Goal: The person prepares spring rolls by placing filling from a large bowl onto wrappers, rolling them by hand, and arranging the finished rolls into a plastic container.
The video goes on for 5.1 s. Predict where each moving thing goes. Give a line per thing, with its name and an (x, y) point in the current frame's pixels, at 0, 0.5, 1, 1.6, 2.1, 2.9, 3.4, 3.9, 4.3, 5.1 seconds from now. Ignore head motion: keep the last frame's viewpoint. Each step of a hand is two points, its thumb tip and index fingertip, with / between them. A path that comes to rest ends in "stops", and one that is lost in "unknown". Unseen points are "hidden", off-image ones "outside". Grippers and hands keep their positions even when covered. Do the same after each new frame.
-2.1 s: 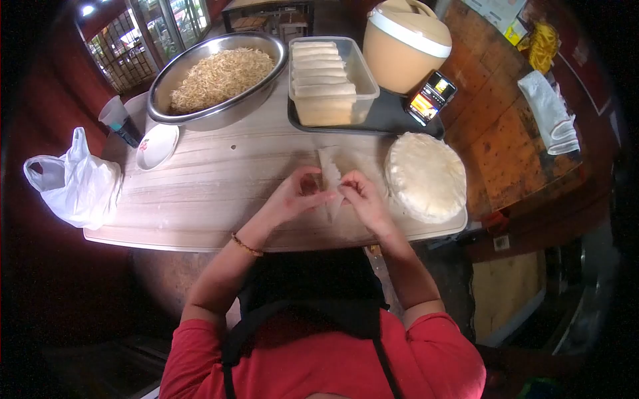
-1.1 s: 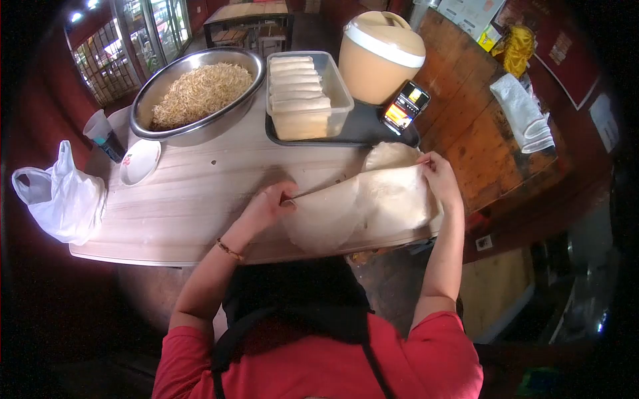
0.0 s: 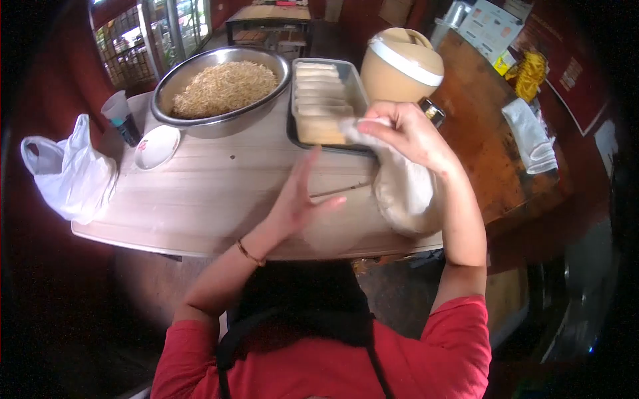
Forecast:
thin round spring roll wrapper: (404, 180) (255, 201) (245, 160) stops
thin round spring roll wrapper: (337, 219) (337, 219) (337, 219) (325, 220) (325, 194) (261, 200) (258, 210) stops
left hand: (338, 193)/(318, 147) (224, 181)/(223, 185) (207, 164)/(207, 156) (299, 211)/(299, 176) (291, 189)/(295, 185) (206, 179)/(210, 175) (212, 199)/(209, 194) (211, 147)/(209, 141) (211, 147)/(207, 151) (211, 148)/(209, 152)
right hand: (362, 126)/(368, 127) (284, 185)/(283, 175) (309, 194)/(311, 180) (310, 205)/(314, 194) (335, 157)/(333, 149) (293, 172)/(289, 164) (292, 191)/(287, 172) (230, 102)/(239, 84) (222, 125)/(215, 115) (229, 120)/(220, 116)

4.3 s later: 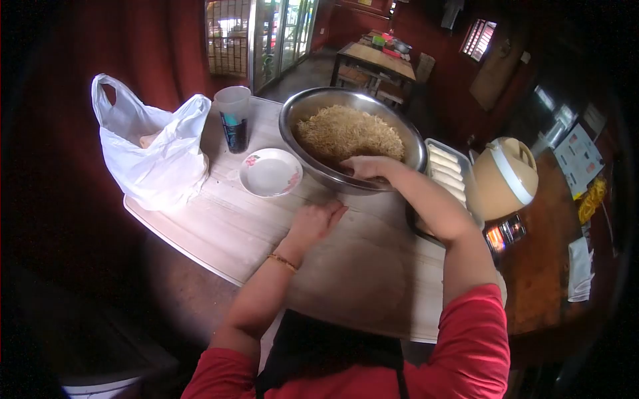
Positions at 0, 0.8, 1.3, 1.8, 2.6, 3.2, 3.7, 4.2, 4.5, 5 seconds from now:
handful of bean sprout filling: hidden hidden (358, 172) (358, 170) (392, 147) (358, 266) (365, 265) stops
left hand: (345, 208)/(336, 208) (347, 210)/(340, 211) (344, 209)/(339, 209) (344, 210)/(337, 210) (339, 208)/(336, 207) (365, 283)/(365, 234) (368, 284)/(371, 252) (367, 282)/(370, 260) (361, 271)/(360, 262) (365, 278)/(368, 256)
right hand: (349, 181)/(339, 164) (358, 180)/(347, 169) (357, 180)/(347, 169) (359, 179)/(349, 170) (394, 166)/(383, 146) (361, 279)/(353, 261) (377, 283)/(373, 256) (379, 276)/(379, 255) (376, 271)/(376, 261) (373, 278)/(372, 257)

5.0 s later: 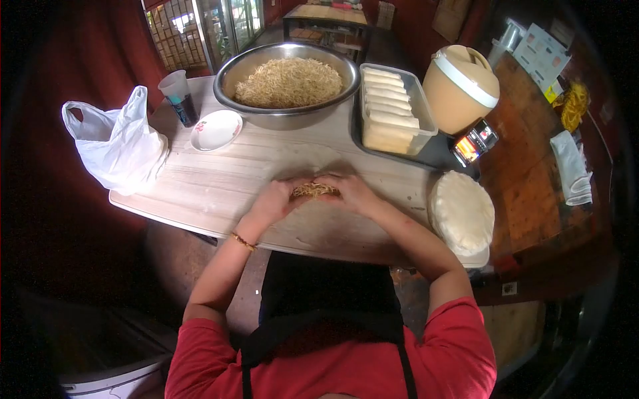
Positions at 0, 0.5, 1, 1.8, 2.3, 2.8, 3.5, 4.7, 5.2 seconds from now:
pinch of bean sprout filling: hidden hidden hidden (289, 98) (304, 162) hidden hidden hidden hidden
left hand: (310, 198)/(308, 177) (287, 172)/(289, 161) (270, 167)/(272, 160) (269, 167)/(270, 164) (271, 168)/(272, 158) (302, 190)/(303, 176) (316, 198)/(311, 176) (269, 158)/(270, 157) (290, 183)/(294, 182)
right hand: (321, 199)/(316, 179) (290, 108)/(288, 97) (299, 109)/(297, 108) (291, 95)/(285, 94) (303, 166)/(300, 163) (322, 191)/(314, 175) (324, 199)/(320, 176) (341, 153)/(345, 154) (336, 180)/(332, 181)

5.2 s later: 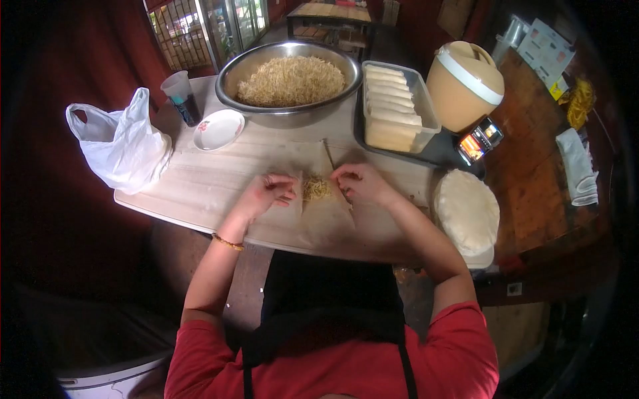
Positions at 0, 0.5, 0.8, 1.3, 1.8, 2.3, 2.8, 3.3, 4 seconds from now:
thin round spring roll wrapper: (321, 209) (320, 209) (319, 208) (321, 210) (318, 203) (322, 194) (316, 191) (313, 189) hidden
left hand: (290, 181)/(295, 180) (301, 201)/(303, 187) (304, 199)/(298, 186) (293, 212)/(296, 198) (299, 213)/(299, 195) (303, 197)/(301, 183) (300, 178)/(297, 169) (297, 171)/(295, 154) (297, 192)/(294, 184)
right hand: (337, 179)/(333, 180) (337, 195)/(329, 178) (335, 197)/(329, 176) (345, 218)/(339, 197) (339, 201)/(339, 195) (327, 197)/(327, 177) (316, 174)/(324, 170) (315, 176)/(316, 162) (320, 200)/(325, 182)

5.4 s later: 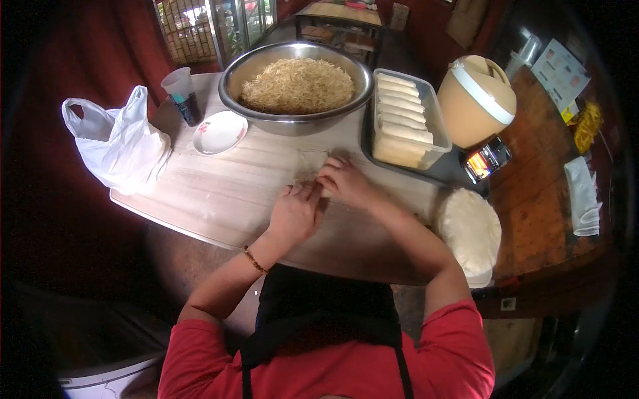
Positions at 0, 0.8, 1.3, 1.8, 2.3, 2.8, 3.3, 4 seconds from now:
thin round spring roll wrapper: (313, 175) (316, 178) (318, 179) (315, 175) (315, 165) (307, 158) (277, 172) (212, 130)
left hand: (317, 204)/(319, 185) (309, 191)/(311, 180) (312, 181)/(309, 170) (310, 169)/(307, 165) (311, 174)/(304, 143) (273, 187)/(263, 154) (199, 191)/(188, 174) (193, 192)/(185, 180)
right hand: (321, 181)/(322, 174) (329, 192)/(323, 175) (325, 183)/(324, 166) (324, 172)/(325, 164) (320, 174)/(322, 154) (307, 168)/(310, 149) (273, 178)/(282, 163) (208, 135)/(214, 121)

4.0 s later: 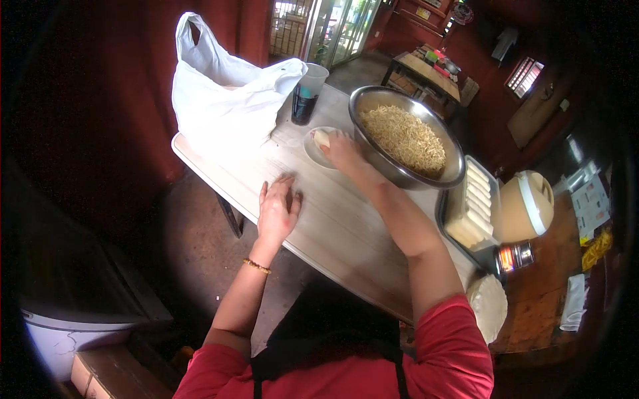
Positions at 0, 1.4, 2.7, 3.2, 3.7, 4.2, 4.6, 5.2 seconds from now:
thin round spring roll wrapper: (326, 141) (400, 296) (405, 284) (404, 286) (407, 280) (413, 280) (414, 274) (409, 275)
left hand: (297, 193)/(292, 177) (396, 296)/(405, 285) (406, 275)/(409, 258) (405, 275)/(409, 260) (408, 269)/(406, 265) (408, 280)/(412, 271) (400, 277)/(414, 258) (401, 273)/(408, 263)
right hand: (320, 143)/(330, 134) (402, 303)/(407, 287) (393, 298)/(418, 265) (394, 296)/(416, 264) (415, 285)/(418, 275) (420, 278)/(419, 274) (426, 275)/(429, 265) (418, 279)/(416, 273)

